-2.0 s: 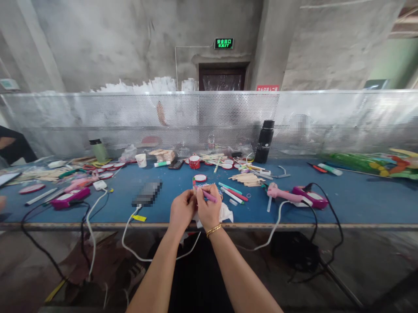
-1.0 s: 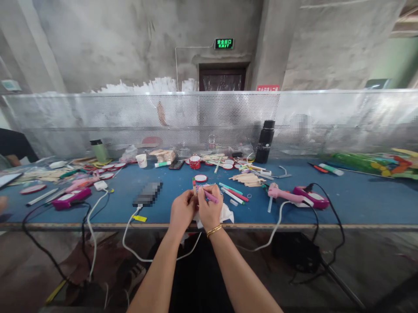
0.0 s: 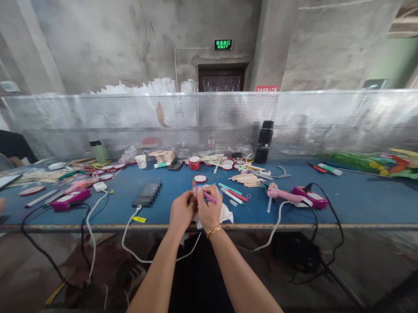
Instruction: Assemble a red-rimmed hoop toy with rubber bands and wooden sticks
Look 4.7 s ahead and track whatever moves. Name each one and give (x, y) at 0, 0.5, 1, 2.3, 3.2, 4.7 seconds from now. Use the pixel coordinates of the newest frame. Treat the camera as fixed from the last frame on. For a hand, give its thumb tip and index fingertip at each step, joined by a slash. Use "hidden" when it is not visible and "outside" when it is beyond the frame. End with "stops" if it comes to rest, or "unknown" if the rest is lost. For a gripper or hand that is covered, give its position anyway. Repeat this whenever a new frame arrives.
right hand: (200, 188)/(201, 195) (200, 188)/(201, 195) (200, 188)/(201, 195) (201, 188)/(202, 194) (202, 189)/(202, 195) (205, 189)/(204, 187)

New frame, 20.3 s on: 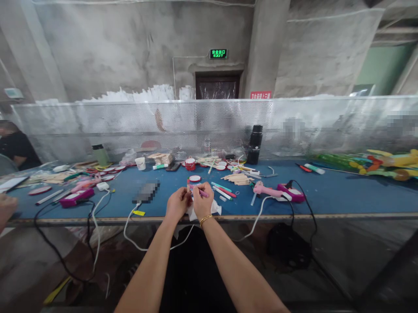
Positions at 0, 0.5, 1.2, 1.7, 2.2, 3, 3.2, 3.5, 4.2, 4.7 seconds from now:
purple marker pen: (203, 193) (202, 191) (203, 183) (238, 199) (235, 205) (224, 196) (224, 197) (227, 201) (227, 201) hidden
teal marker pen: (221, 186) (221, 186) (221, 186) (221, 186) (221, 186) (221, 186) (221, 186) (221, 186) (218, 179) (212, 193)
right hand: (197, 187)/(197, 191) (197, 183)/(197, 186) (203, 179)/(198, 176) (242, 202)/(238, 200) (238, 207)/(234, 206) (227, 199)/(224, 198) (229, 194)/(228, 195) (230, 184)/(229, 188) (231, 182)/(229, 183) (224, 197)/(222, 196)

